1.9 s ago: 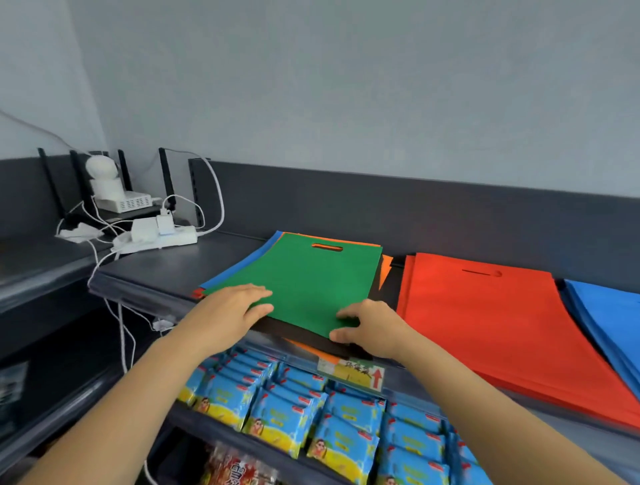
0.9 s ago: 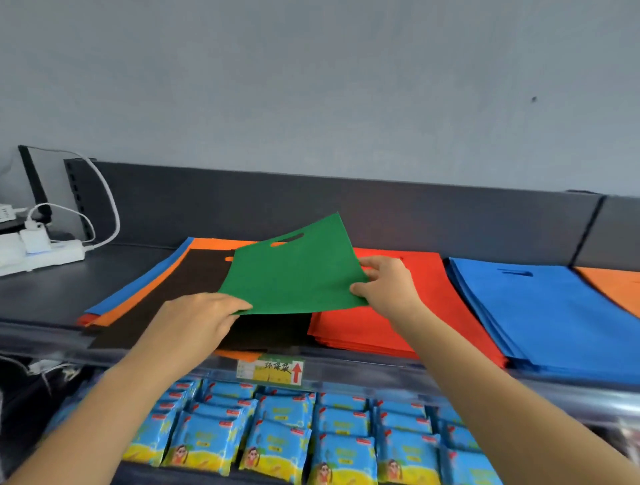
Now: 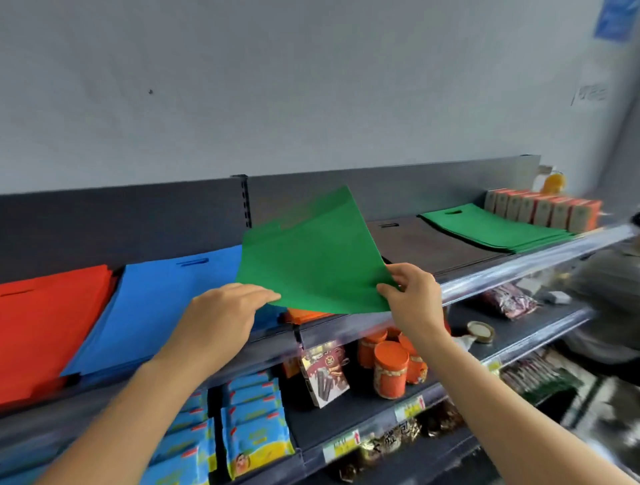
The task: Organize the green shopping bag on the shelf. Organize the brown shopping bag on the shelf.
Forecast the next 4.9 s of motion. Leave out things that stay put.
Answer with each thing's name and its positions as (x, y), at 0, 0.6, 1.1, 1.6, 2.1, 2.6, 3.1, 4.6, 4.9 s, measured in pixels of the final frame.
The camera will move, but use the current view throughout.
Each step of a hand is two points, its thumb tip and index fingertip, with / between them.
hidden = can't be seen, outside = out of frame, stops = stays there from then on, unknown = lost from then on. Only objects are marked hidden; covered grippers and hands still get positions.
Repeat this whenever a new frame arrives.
green shopping bag: (312, 258) (444, 219) (486, 215) (484, 234) (486, 227) stops
left hand: (238, 310)/(274, 297) (417, 221)/(445, 219) (484, 220)/(507, 216) (526, 242)/(512, 241) (472, 241)/(462, 235) (250, 345)/(235, 323) outside outside outside
right hand: (382, 285)/(382, 269) (504, 239)/(507, 227) (549, 220)/(547, 212) (546, 230)/(538, 219) (472, 223)/(462, 212) (295, 283)/(279, 263) outside outside outside

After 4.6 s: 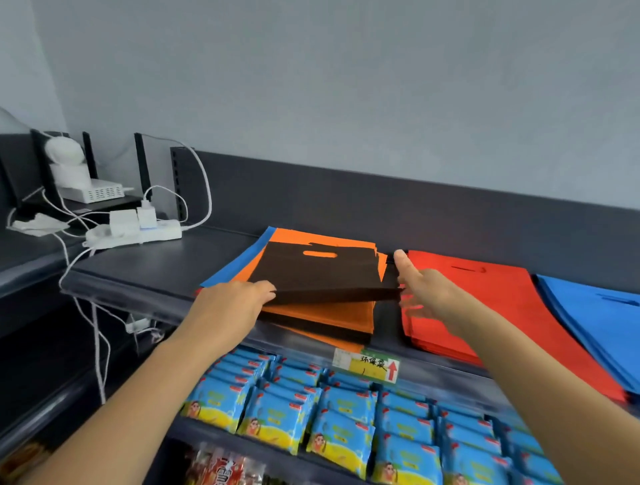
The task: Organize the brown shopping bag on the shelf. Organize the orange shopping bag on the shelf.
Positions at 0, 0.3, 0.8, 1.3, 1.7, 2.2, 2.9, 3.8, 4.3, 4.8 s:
brown shopping bag: (318, 272) (332, 279) (481, 271) outside outside outside outside stops
orange shopping bag: (315, 312) (315, 312) (315, 312) (315, 312) (315, 312) (315, 312) (315, 312) (315, 312) (324, 270) (325, 262)
left hand: (272, 288)/(274, 284) (294, 298)/(305, 292) (416, 320)/(459, 319) outside outside outside outside (366, 314)/(359, 292) (304, 312)/(296, 289) (303, 283)/(285, 283)
right hand: (389, 259)/(395, 292) (402, 313)/(405, 296) (603, 338)/(590, 314) outside outside outside outside (446, 309)/(435, 296) (348, 317)/(370, 330) (380, 250)/(382, 264)

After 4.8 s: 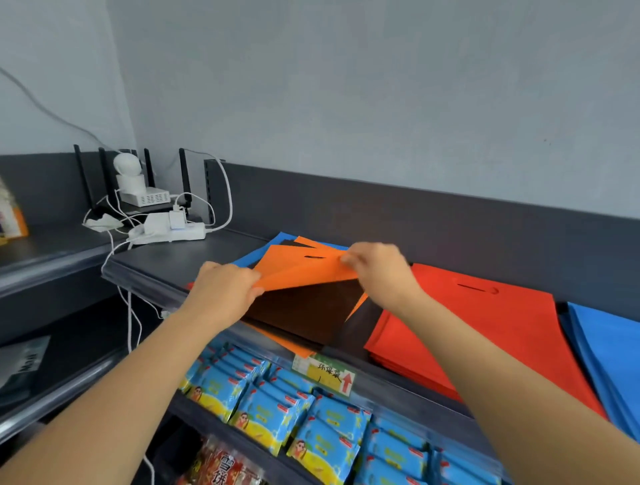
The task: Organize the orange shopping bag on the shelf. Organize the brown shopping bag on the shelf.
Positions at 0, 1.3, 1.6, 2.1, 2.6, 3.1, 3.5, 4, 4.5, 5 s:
orange shopping bag: (303, 267) outside outside outside stops
bunch of brown shopping bags: (305, 308) (305, 308) (305, 308) (305, 308) (305, 308) (305, 308) (282, 283) (281, 284) (281, 266) (279, 280)
left hand: (269, 284)/(256, 283) outside outside outside outside/(639, 475) (269, 321)/(273, 293) (267, 325)/(262, 299) (274, 315)/(259, 313) (229, 275)/(208, 293) (255, 299)/(244, 295)
right hand: (344, 257)/(346, 271) outside outside outside outside (330, 339)/(337, 310) (315, 315)/(324, 325) (312, 265)/(319, 285) (312, 342)/(316, 320) (326, 252)/(329, 257)

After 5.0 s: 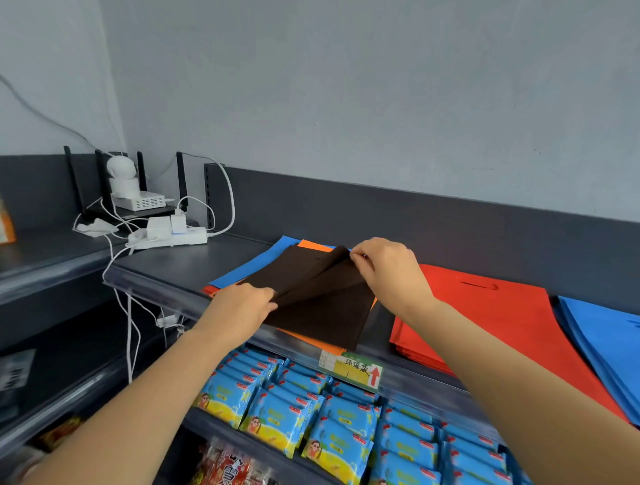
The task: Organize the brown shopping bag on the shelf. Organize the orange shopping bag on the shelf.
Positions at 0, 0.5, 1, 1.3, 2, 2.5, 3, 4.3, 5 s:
bunch of brown shopping bags: (305, 280) (301, 262) (299, 274) (318, 282) (411, 247) outside outside outside outside
left hand: (281, 299)/(267, 296) (258, 284)/(245, 300) (286, 299)/(278, 299) (261, 327)/(274, 320) (365, 283)/(368, 278) outside outside outside outside
right hand: (355, 251)/(355, 257) (346, 349)/(348, 330) (360, 260)/(354, 269) (374, 272)/(373, 287) (508, 310)/(508, 278) outside outside outside outside

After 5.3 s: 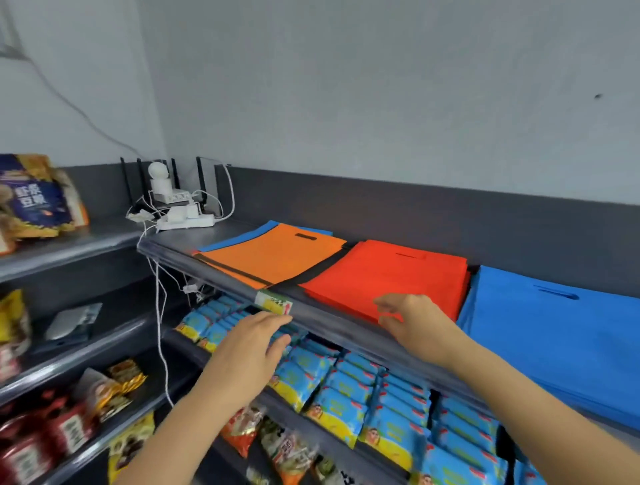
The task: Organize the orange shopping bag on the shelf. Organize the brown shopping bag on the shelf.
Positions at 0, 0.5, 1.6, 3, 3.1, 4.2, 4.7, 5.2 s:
orange shopping bag: (275, 253) (275, 253) (273, 244) outside outside outside stops
thin bunch of brown shopping bags: hidden hidden (261, 257) (261, 257) (261, 257) (261, 257) (261, 257) (254, 243)
left hand: (292, 329)/(295, 303) (212, 294)/(219, 278) (254, 251)/(237, 256) (547, 318)/(610, 325) (596, 335)/outside (401, 284)/(406, 275) (241, 262)/(244, 250) (232, 271)/(241, 256)
right hand: (381, 316)/(371, 298) (268, 280)/(278, 263) (307, 226)/(302, 252) outside outside (453, 291)/(453, 277) (256, 277)/(275, 263) (269, 254)/(277, 263)

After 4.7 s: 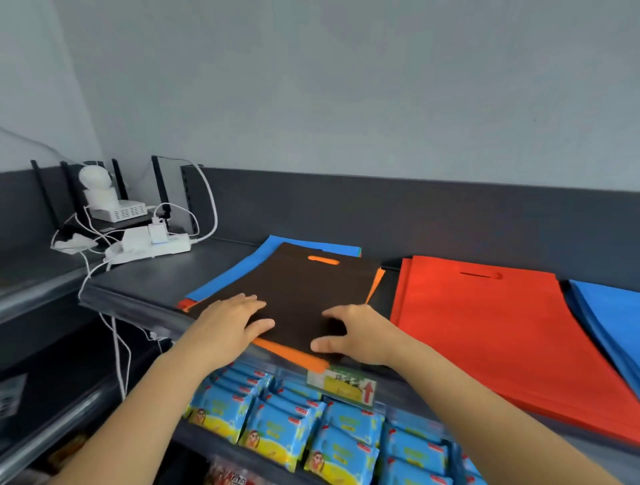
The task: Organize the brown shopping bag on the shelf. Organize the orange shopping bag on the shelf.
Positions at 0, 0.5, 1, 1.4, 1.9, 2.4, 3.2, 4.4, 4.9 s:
thin bunch of brown shopping bags: (300, 295) (289, 286) (280, 270) (295, 286) (440, 254) outside hidden hidden hidden
left hand: (274, 319)/(268, 295) (262, 334)/(263, 304) (246, 280)/(226, 302) (254, 293)/(265, 294) (361, 269)/(363, 242) outside outside (606, 345)/(579, 331) (292, 327)/(284, 312)
right hand: (310, 344)/(322, 311) (312, 300)/(332, 314) (342, 255)/(345, 268) (347, 313)/(340, 292) (533, 307)/(516, 265) outside unknown

